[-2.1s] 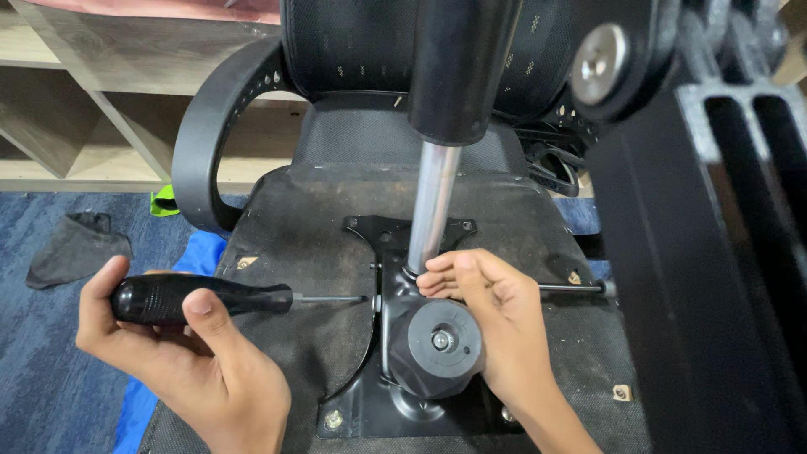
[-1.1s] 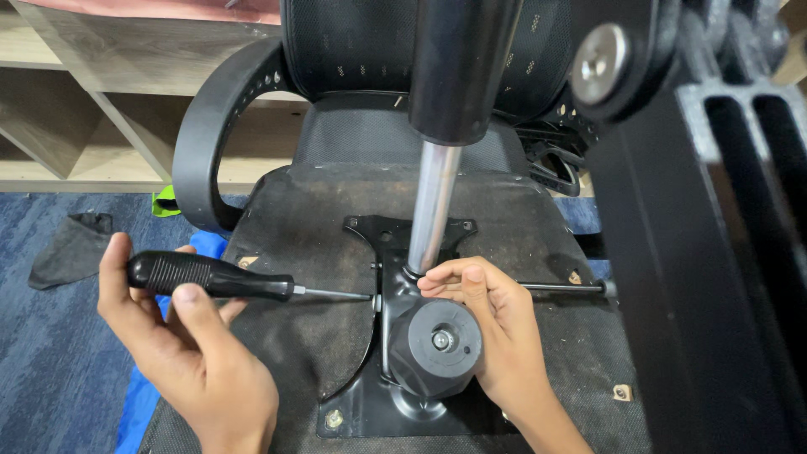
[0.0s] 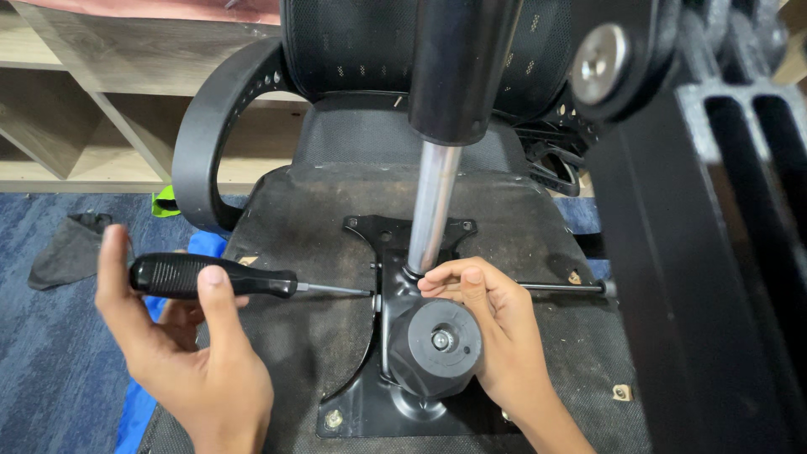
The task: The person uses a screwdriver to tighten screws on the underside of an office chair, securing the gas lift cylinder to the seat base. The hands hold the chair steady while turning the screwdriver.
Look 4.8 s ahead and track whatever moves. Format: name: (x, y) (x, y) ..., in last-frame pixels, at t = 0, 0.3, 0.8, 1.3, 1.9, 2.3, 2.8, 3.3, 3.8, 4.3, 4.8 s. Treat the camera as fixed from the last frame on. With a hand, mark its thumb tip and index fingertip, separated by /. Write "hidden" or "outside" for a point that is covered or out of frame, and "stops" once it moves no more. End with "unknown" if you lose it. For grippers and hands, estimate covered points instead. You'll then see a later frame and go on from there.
black-handled screwdriver: (237, 281) (235, 295) (240, 300) (246, 297) (240, 295) (239, 285) (241, 283) (244, 285) stops
left hand: (213, 277)/(114, 240) (186, 289)/(154, 261) (195, 284)/(156, 257) (210, 277)/(145, 252) (197, 283)/(154, 257) (197, 285)/(153, 254) (199, 292)/(145, 248) (190, 287)/(163, 234) (184, 296)/(166, 248) (191, 287)/(169, 252) (211, 295)/(166, 258)

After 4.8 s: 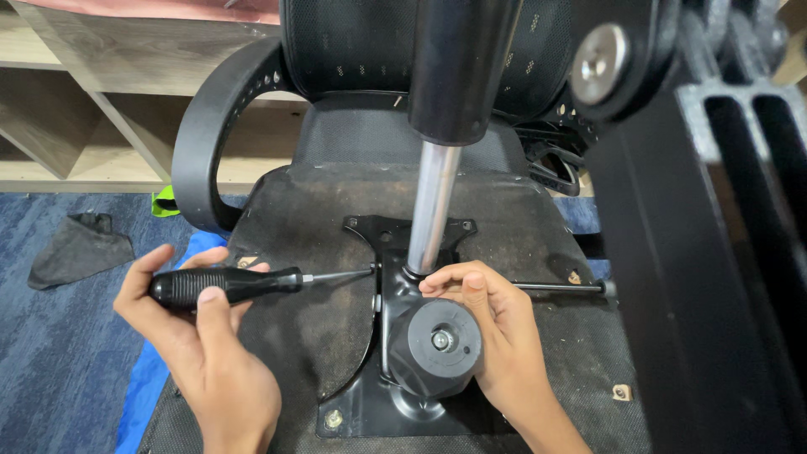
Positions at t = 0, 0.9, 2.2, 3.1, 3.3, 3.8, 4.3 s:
left hand: (210, 295)/(165, 258) (203, 282)/(157, 246) (213, 277)/(138, 252) (222, 285)/(161, 257) (230, 274)/(155, 253) (259, 288)/(201, 258) (252, 275)/(160, 262)

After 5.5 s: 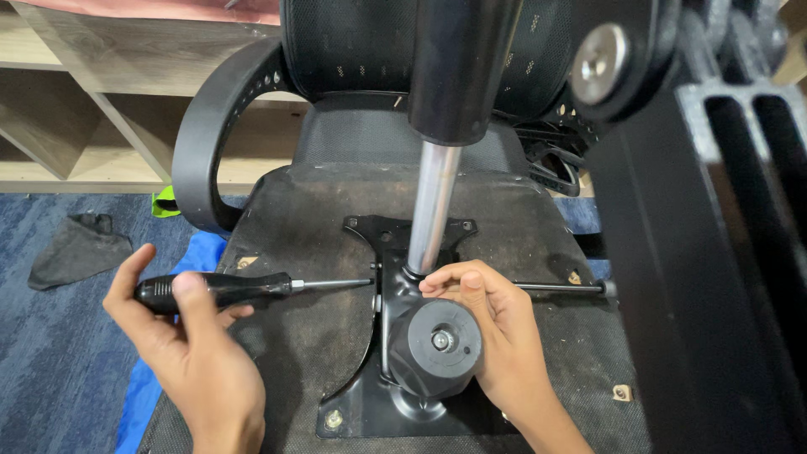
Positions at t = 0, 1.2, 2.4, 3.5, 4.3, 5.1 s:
black-handled screwdriver: (237, 289) (240, 289) (243, 284) (245, 281) stops
left hand: (194, 276)/(144, 250) (178, 296)/(154, 250) (199, 286)/(156, 260) (204, 292)/(164, 257) (206, 280)/(160, 247) (206, 268)/(176, 249)

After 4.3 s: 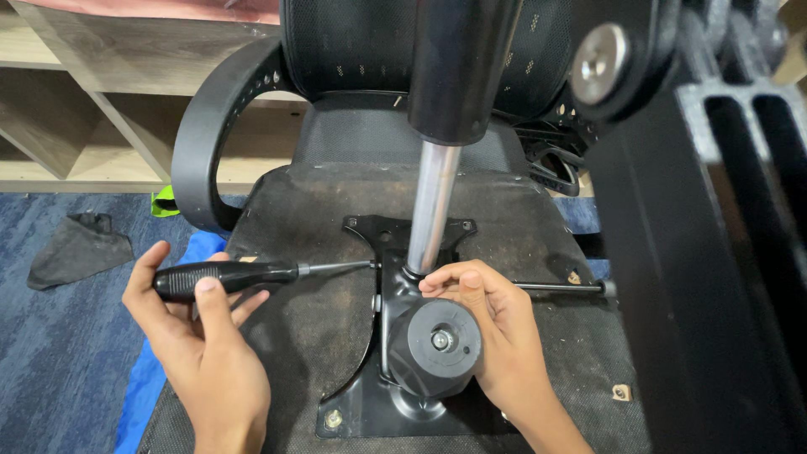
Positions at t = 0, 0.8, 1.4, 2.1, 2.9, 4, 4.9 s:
left hand: (207, 280)/(161, 247) (207, 268)/(177, 249) (197, 292)/(167, 251) (201, 289)/(164, 248) (196, 296)/(183, 257) (209, 271)/(188, 260) (221, 289)/(173, 243)

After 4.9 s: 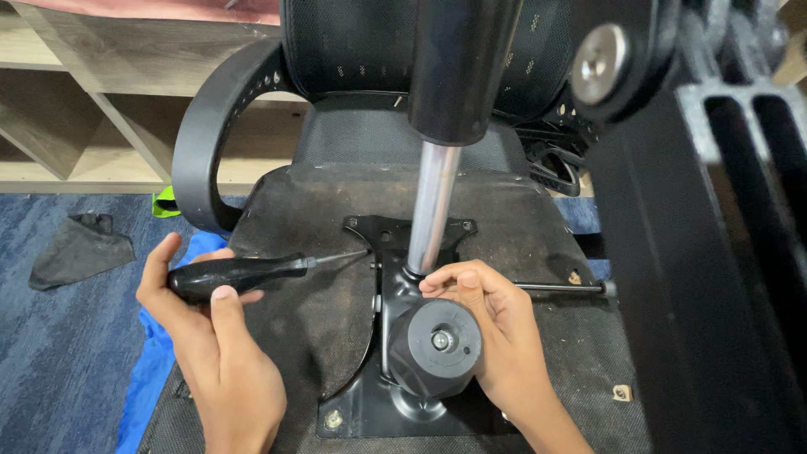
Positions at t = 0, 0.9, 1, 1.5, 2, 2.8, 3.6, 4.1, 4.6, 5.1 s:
black-handled screwdriver: (258, 271) (234, 292) (234, 291) (235, 294) (239, 292) (238, 289) (240, 288) (244, 286) stops
left hand: (221, 290)/(172, 243) (193, 281)/(140, 251) (193, 295)/(136, 253) (191, 283)/(144, 257) (209, 275)/(147, 258) (193, 298)/(147, 256) (191, 287)/(156, 261) (195, 297)/(160, 257) (203, 298)/(162, 263) (204, 291)/(161, 256)

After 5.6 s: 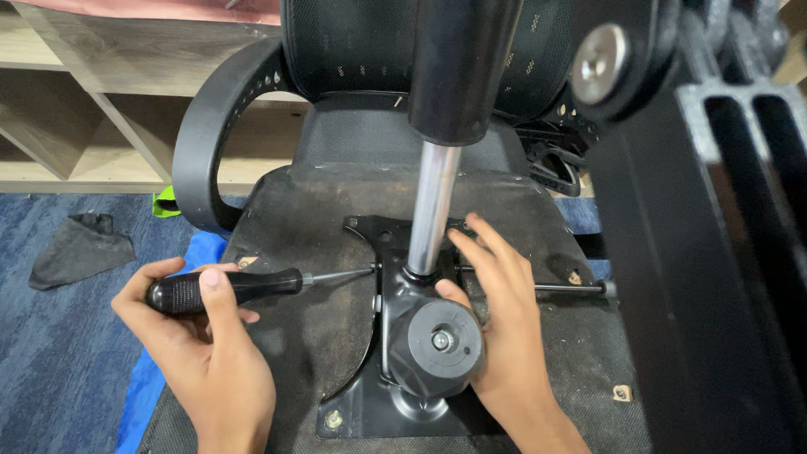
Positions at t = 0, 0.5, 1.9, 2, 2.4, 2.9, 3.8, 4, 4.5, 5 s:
black-handled screwdriver: (247, 286) (249, 277) (208, 290) (223, 288) (232, 278) (225, 291) (225, 305) (228, 291) (230, 291) (230, 284)
left hand: (213, 270)/(176, 262) (217, 279)/(168, 250) (202, 281)/(53, 286) (215, 278)/(72, 269) (209, 286)/(107, 247) (184, 297)/(111, 258) (197, 291)/(104, 247) (199, 308)/(104, 249) (220, 279)/(110, 250) (192, 279)/(106, 241)
right hand: (436, 286)/(455, 234) (438, 294)/(445, 262) stops

